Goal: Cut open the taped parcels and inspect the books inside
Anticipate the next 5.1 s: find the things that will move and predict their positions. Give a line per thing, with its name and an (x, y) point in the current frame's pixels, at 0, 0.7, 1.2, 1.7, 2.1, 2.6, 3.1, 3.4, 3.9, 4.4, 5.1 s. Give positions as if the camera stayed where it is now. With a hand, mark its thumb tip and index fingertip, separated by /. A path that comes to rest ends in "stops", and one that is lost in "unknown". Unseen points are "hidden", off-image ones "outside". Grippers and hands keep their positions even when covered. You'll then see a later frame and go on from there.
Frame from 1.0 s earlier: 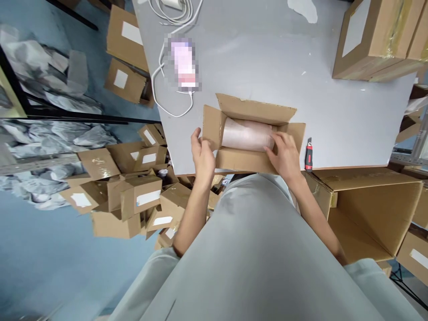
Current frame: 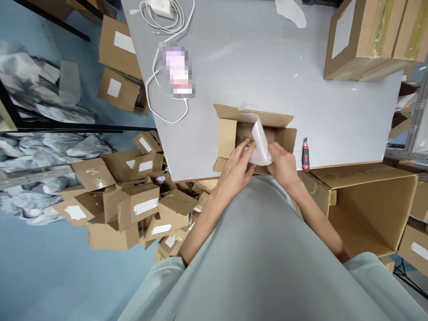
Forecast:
white foam wrapping sheet: (259, 144) (313, 158) (340, 164) (326, 124) (296, 98) (253, 90) (255, 125) (251, 122) hidden hidden hidden
pink book with colourful cover: hidden hidden (297, 179) (282, 157) (295, 148) (270, 141) (310, 142) (361, 137) (356, 151) (368, 158) (323, 156)
clear plastic bag: hidden hidden hidden (290, 156) (295, 148) (270, 141) (310, 142) (361, 137) (356, 151) (368, 158) (326, 156)
left hand: (252, 165)/(258, 143) (264, 153)/(262, 141) (288, 175)/(276, 161) (279, 165)/(266, 154) (289, 159)/(276, 145) (267, 152)/(253, 138) (252, 143)/(244, 124) (247, 143)/(256, 134) unknown
right hand: (271, 159)/(262, 153) (317, 176)/(310, 158) (356, 173)/(341, 159) (340, 142)/(337, 117) (290, 176)/(285, 164) (323, 149)/(321, 126) (334, 145)/(331, 134) (387, 145)/(379, 135) (392, 159)/(371, 140) (413, 171)/(381, 147) (382, 153)/(358, 126)

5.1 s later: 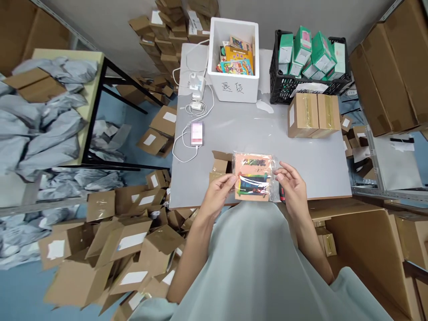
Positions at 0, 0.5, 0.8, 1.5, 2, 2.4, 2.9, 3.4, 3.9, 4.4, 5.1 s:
pink book with colourful cover: (253, 177) (240, 174) (257, 176) (252, 180) (242, 182) (251, 176) (249, 179) (241, 183) (243, 179) (240, 179) (248, 179)
clear plastic bag: (255, 177) (250, 176) (255, 177) (248, 178) (244, 180) (247, 176) (241, 180) (240, 182) (239, 182) (240, 181) (248, 180)
left hand: (237, 176)/(240, 183) (225, 173)/(232, 176) (240, 175)/(238, 169) (240, 176)/(241, 179) (238, 175)/(239, 178) (236, 176)/(237, 178) (239, 178)/(236, 179) (231, 179)/(233, 181) (238, 181)/(244, 180) (233, 180)/(235, 170) (244, 194)/(248, 196)
right hand: (277, 174)/(277, 162) (270, 171)/(268, 175) (265, 174)/(267, 179) (259, 171)/(268, 178) (249, 178)/(256, 194) (254, 178)/(263, 193) (247, 187)/(257, 203) (247, 182)/(247, 185) (245, 186)/(243, 187) (250, 186)/(248, 192) (256, 185)/(259, 190)

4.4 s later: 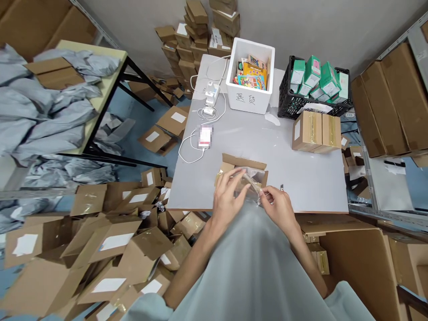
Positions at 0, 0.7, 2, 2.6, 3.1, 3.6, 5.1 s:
pink book with colourful cover: (252, 185) (261, 186) (246, 180) (264, 184) (280, 194) (287, 192) (281, 200)
clear plastic bag: (252, 187) (261, 187) (254, 178) (264, 174) (265, 175) (270, 177) (266, 187)
left hand: (247, 185)/(250, 176) (257, 199)/(260, 202) (223, 180)/(218, 181) (250, 192)/(246, 185) (220, 183)/(219, 188) (224, 187)/(219, 180) (256, 198)/(255, 192)
right hand: (261, 193)/(258, 198) (270, 192)/(270, 197) (262, 187)/(263, 194) (276, 186)/(277, 194) (300, 184)/(297, 190) (308, 183)/(305, 190) (302, 187)/(298, 192)

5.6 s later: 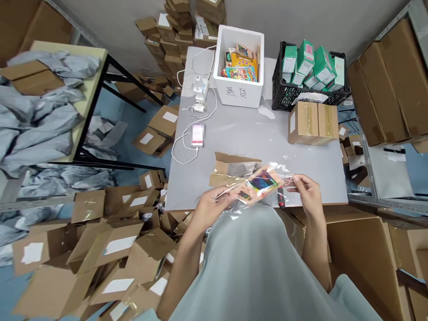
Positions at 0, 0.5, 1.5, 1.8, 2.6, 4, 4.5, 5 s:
pink book with colourful cover: (257, 185) (211, 185) (204, 197) (204, 196) (264, 171) (297, 109) (340, 123) (418, 138)
clear plastic bag: (261, 185) (312, 162) hidden hidden hidden (262, 191) stops
left hand: (240, 195)/(236, 197) (195, 187)/(194, 191) (180, 199)/(183, 203) (183, 199)/(187, 202) (246, 158)/(250, 153) (291, 141)/(274, 116) (333, 158)/(301, 118) (374, 203)/(361, 169)
right hand: (293, 176)/(288, 180) (339, 176)/(336, 179) unknown

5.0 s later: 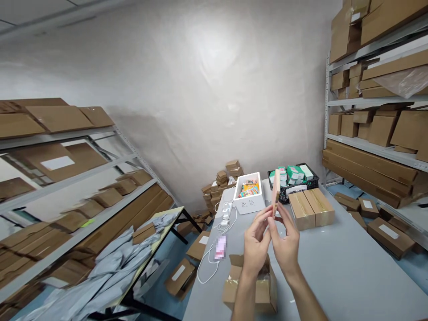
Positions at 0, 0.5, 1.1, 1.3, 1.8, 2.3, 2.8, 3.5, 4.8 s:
pink book with colourful cover: (276, 193) (266, 201) (271, 192) (268, 195) (259, 196) (274, 192) (268, 202) (273, 214) (259, 213)
left hand: (271, 223)/(271, 212) (257, 216)/(256, 210) (274, 220)/(273, 210) (259, 211)/(255, 202) (254, 211)/(255, 210) (271, 218)/(270, 212) (257, 212)/(262, 212) (261, 223)/(266, 228) (253, 215)/(253, 220)
right hand: (270, 218)/(272, 204) (277, 210)/(274, 202) (274, 211)/(271, 199) (278, 206)/(272, 197) (271, 207)/(272, 197) (273, 211)/(269, 204) (278, 206)/(273, 204) unknown

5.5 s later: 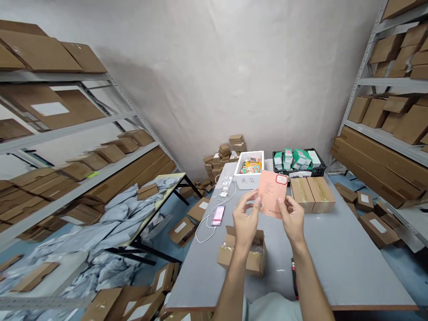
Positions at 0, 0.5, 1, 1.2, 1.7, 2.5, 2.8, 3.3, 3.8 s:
small open cardboard box: (246, 252) (246, 252) (246, 252) (246, 252) (246, 252) (246, 252) (246, 252) (246, 252) (239, 244)
pink book with colourful cover: (272, 193) (265, 202) (272, 205) (267, 195) (272, 197) (258, 219) (249, 171) (249, 165) (249, 165)
clear plastic bag: (252, 243) (252, 243) (252, 243) (252, 243) (252, 243) (252, 243) (252, 243) (252, 243) (240, 239)
left hand: (261, 198)/(260, 193) (254, 201)/(255, 196) (254, 202)/(256, 199) (254, 199)/(255, 200) (266, 206)/(270, 203) (250, 215)/(248, 216) (237, 199)/(228, 190) (219, 231)/(220, 230) (213, 261)/(213, 262)
right hand: (277, 198)/(272, 199) (276, 203)/(272, 197) (278, 201)/(276, 193) (274, 196)/(273, 195) (275, 192)/(261, 193) (258, 214)/(258, 213) (261, 195)/(261, 189) (274, 234)/(274, 237) (256, 258)/(258, 257)

